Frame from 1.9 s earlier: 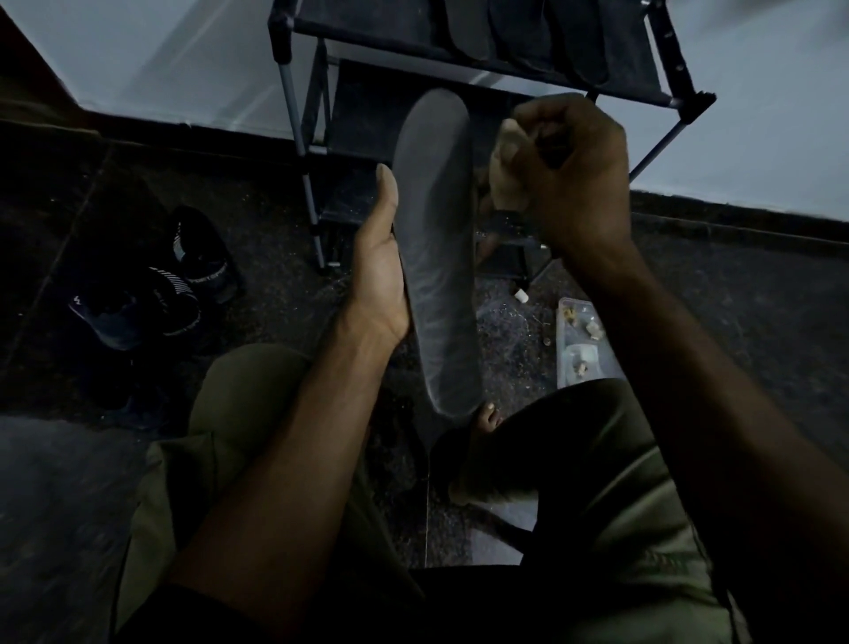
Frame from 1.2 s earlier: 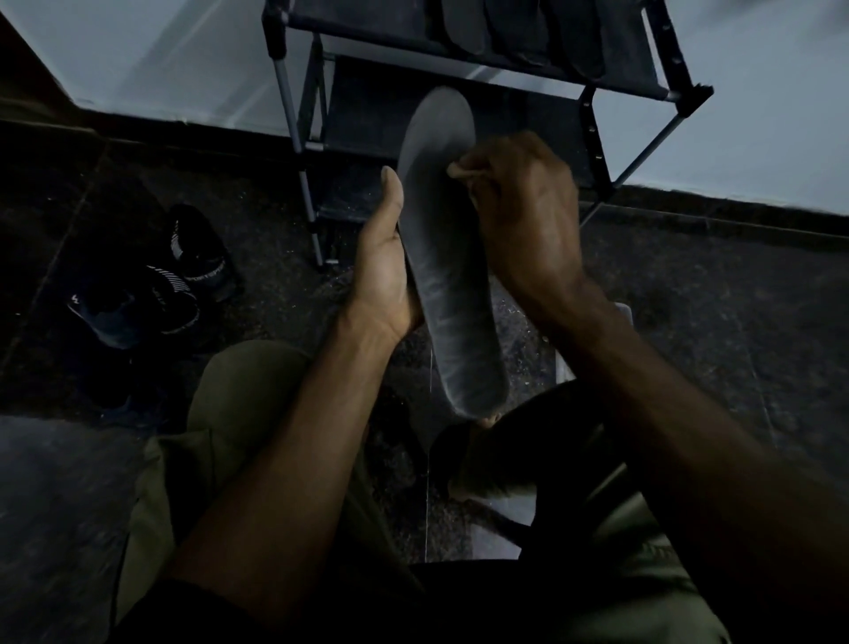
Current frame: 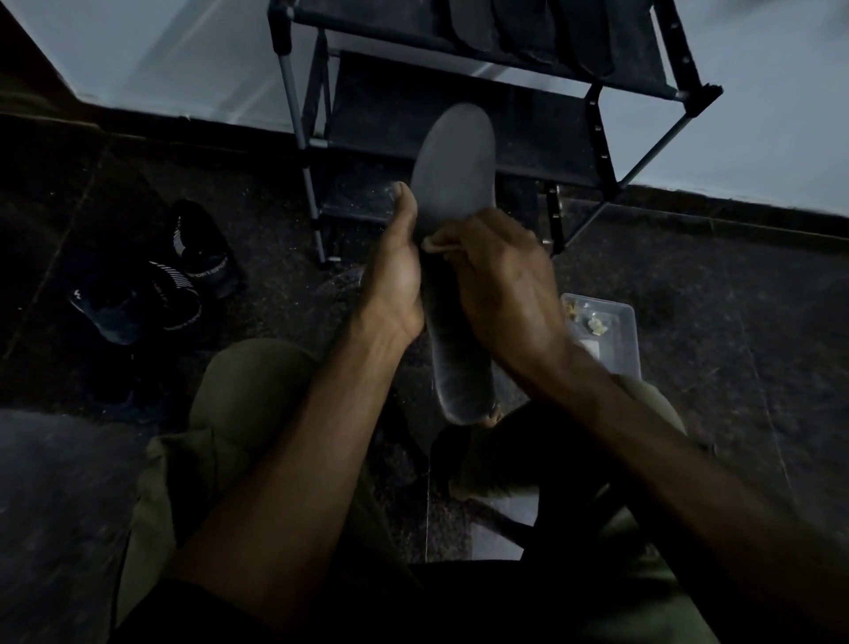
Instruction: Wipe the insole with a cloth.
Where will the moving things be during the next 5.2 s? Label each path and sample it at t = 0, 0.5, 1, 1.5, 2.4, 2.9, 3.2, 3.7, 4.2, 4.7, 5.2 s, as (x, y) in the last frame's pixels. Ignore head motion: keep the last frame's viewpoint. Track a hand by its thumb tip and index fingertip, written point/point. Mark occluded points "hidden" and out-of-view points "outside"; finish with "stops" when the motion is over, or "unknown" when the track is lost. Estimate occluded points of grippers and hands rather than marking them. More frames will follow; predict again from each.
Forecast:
gray insole: (448, 266) (464, 256) (464, 260) (462, 258) (466, 267) (457, 259) (445, 255) (451, 216) (441, 211) stops
small crumpled beige cloth: (438, 244) (476, 138) (483, 112) (460, 100) (454, 104) (514, 130) (474, 230) (474, 197) (432, 244) (425, 239) (415, 255)
left hand: (401, 186)/(466, 206) (406, 185)/(470, 194) (414, 185)/(472, 186) (417, 178)/(465, 174) (426, 183)/(461, 184) (411, 183)/(459, 187) (397, 171)/(447, 188) (415, 178)/(500, 186) (391, 170)/(481, 178) (397, 171)/(488, 179) (404, 177)/(491, 189)
right hand: (458, 244)/(440, 239) (478, 130)/(481, 127) (489, 108)/(488, 109) (478, 99)/(469, 95) (470, 105)/(461, 99) (516, 115)/(514, 120) (479, 229)/(478, 216) (476, 190)/(482, 187) (461, 241)/(438, 240) (448, 234)/(430, 231) (439, 246)/(418, 242)

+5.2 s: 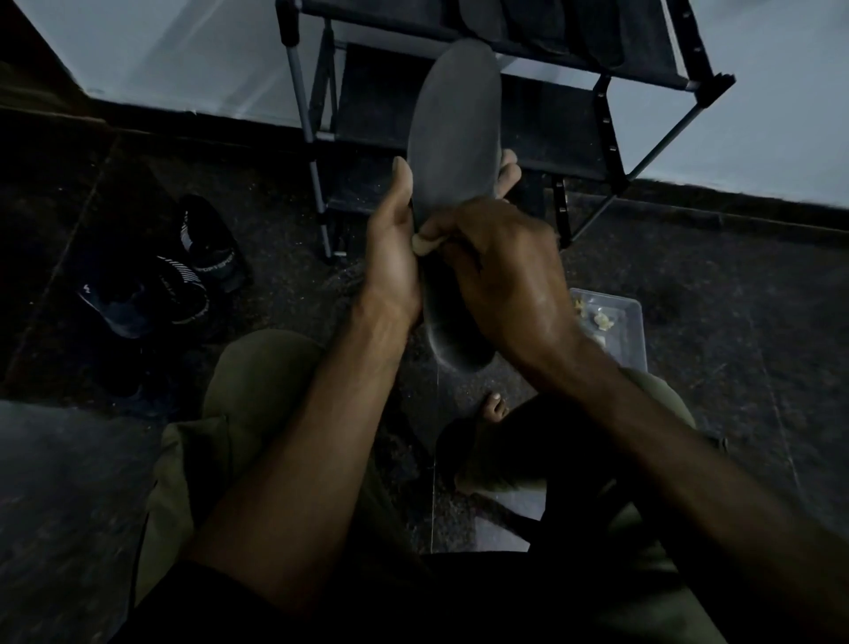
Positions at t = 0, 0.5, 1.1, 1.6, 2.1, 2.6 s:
gray insole: (452, 199) (458, 204) (458, 211) (464, 219) (463, 212) (463, 207)
small crumpled beige cloth: (424, 244) (426, 242) (456, 181) (442, 171) (469, 164) (473, 156)
left hand: (413, 167)/(501, 178) (418, 167)/(496, 178) (419, 171)/(481, 167) (423, 177)/(484, 172) (421, 172)/(481, 166) (419, 170)/(486, 164)
right hand: (449, 235)/(427, 231) (446, 237)/(428, 229) (472, 182)/(459, 171) (462, 165)/(445, 162) (488, 161)/(470, 157) (496, 150)/(474, 151)

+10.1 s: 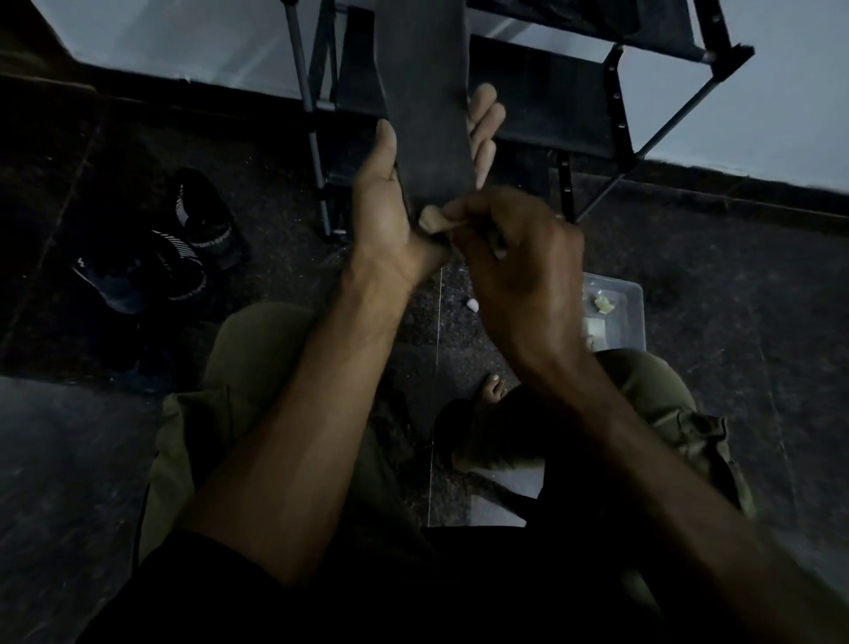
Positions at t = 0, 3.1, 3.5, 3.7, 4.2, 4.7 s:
gray insole: (430, 93) hidden hidden hidden (467, 96) (453, 154)
small crumpled beige cloth: (435, 219) (431, 205) (460, 210) (473, 212) (506, 218) (487, 162)

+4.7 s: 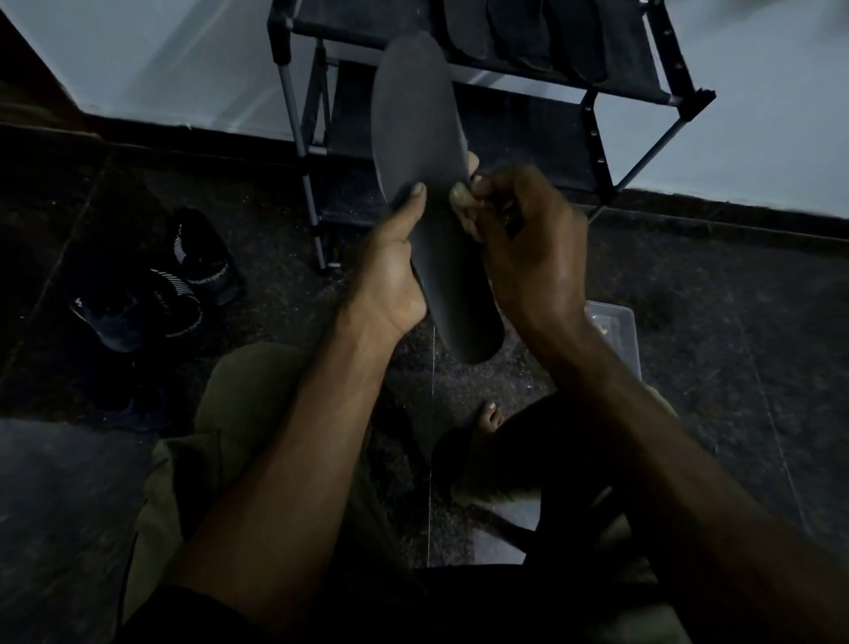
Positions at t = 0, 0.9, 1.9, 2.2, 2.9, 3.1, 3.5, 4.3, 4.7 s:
gray insole: (435, 199) (472, 225) (444, 237) (456, 236) (445, 245) (440, 249) (448, 247) (415, 207) (401, 174)
small crumpled beige cloth: (466, 207) (508, 99) (417, 184) (418, 218) (420, 164) (410, 211) (415, 144) (473, 257) hidden
left hand: (428, 194)/(472, 180) (462, 212)/(482, 213) (412, 202)/(474, 204) (417, 207)/(483, 212) (401, 191)/(464, 195) (374, 189)/(454, 197) (399, 189)/(452, 188) (355, 178)/(435, 183) (343, 134)/(424, 148)
right hand: (469, 196)/(475, 200) (524, 89)/(533, 92) (426, 184)/(421, 169) (436, 218)/(426, 198) (430, 155)/(443, 152) (424, 214)/(433, 196) (428, 133)/(438, 135) (476, 242)/(465, 231) (438, 245)/(433, 273)

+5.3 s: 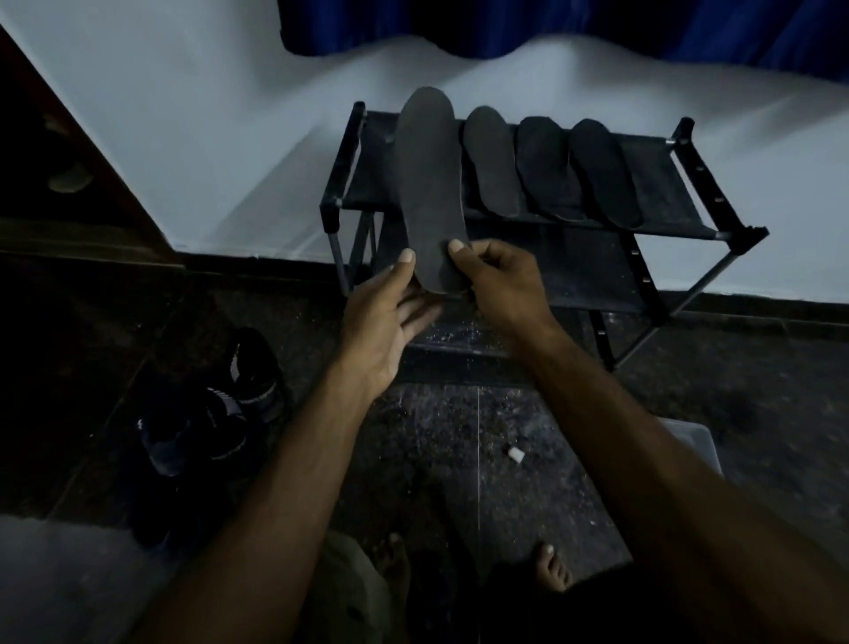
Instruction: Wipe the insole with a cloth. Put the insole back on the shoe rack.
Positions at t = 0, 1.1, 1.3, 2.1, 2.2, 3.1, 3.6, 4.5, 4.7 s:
gray insole: (431, 193) (434, 169) (437, 168) (444, 159) (444, 159) hidden hidden hidden hidden
small crumpled beige cloth: hidden (451, 241) (453, 241) (463, 253) (473, 261) outside (718, 504) (677, 477) (677, 477)
left hand: (410, 256)/(429, 259) (423, 206)/(429, 214) (424, 212)/(428, 218) (405, 204)/(432, 231) (410, 222)/(436, 244) (702, 393)/(712, 414) (658, 420)/(667, 439) (651, 408)/(643, 422) (680, 390)/(668, 391)
right hand: (455, 242)/(450, 264) (456, 218)/(450, 231) (456, 220)/(450, 233) (468, 223)/(463, 246) (476, 236)/(472, 253) (817, 494)/(819, 486) (702, 502)/(707, 505) (681, 461)/(685, 459) (705, 430)/(712, 423)

